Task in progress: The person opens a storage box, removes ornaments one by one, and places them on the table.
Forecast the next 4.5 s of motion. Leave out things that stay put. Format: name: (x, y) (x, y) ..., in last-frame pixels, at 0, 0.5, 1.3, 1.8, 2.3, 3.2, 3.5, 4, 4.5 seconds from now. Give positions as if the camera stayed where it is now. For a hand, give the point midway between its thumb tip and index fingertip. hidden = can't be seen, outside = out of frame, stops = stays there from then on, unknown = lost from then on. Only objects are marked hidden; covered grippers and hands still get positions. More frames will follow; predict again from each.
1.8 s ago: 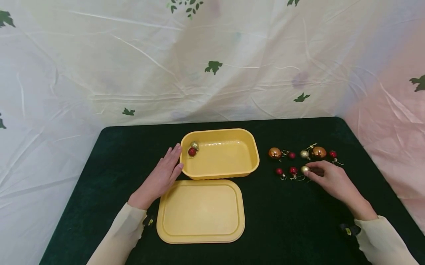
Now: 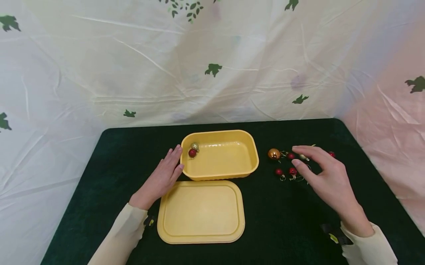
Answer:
right hand: (294, 155) (274, 153) (242, 153) (226, 150) (215, 148) (201, 145) (197, 145) (192, 149) (191, 154)

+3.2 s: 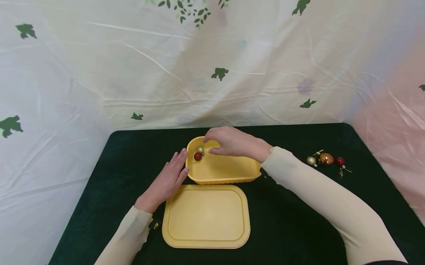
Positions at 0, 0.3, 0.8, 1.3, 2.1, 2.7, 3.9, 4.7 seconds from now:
small red ball ornament: (198, 156) (198, 156) (198, 156) (198, 156) (198, 159) (198, 159) (208, 149) (221, 148)
right hand: (207, 148) (203, 148) (198, 152) (197, 157) (198, 161) (196, 162) (207, 150) (221, 150)

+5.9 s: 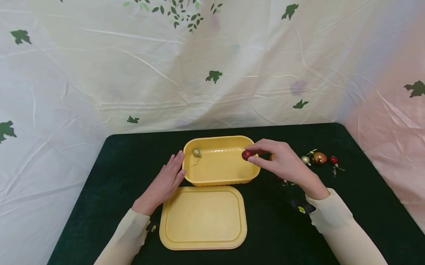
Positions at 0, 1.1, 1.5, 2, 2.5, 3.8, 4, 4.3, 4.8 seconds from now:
small red ball ornament: (246, 155) (282, 155) (291, 158) (307, 161) (317, 168) (319, 174) stops
right hand: (248, 155) (283, 156) (293, 157) (308, 162) (319, 167) (318, 174) stops

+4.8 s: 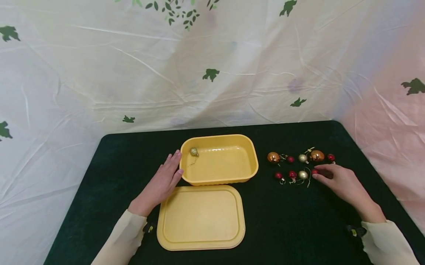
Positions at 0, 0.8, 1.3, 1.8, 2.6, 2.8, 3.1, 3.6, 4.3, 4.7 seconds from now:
right hand: (314, 172) (324, 164) (309, 158) (285, 153) (243, 152) (235, 152) (224, 153) (210, 149) (197, 147) (193, 150)

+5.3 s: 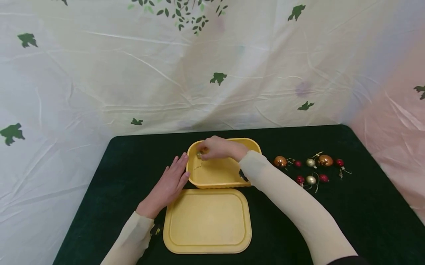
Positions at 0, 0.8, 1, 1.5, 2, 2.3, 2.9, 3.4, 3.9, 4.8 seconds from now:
glittery gold ball ornament: (200, 155) (201, 159) (201, 160) (201, 161) (201, 158) (203, 153) (209, 147) (216, 146) (224, 148) (247, 151)
right hand: (199, 155) (200, 159) (201, 159) (200, 160) (200, 158) (202, 153) (208, 148) (216, 147) (224, 149) (247, 152)

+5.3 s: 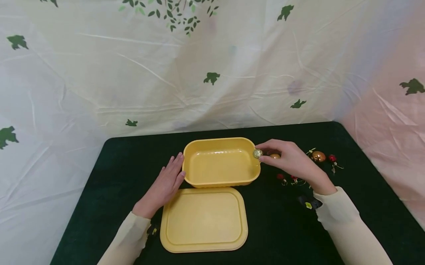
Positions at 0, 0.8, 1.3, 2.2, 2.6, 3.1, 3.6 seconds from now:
glittery gold ball ornament: (258, 154) (292, 154) (312, 157) (334, 167) (335, 170) (330, 172) hidden
right hand: (258, 153) (293, 154) (313, 156) (334, 165) (334, 170) (330, 171) unknown

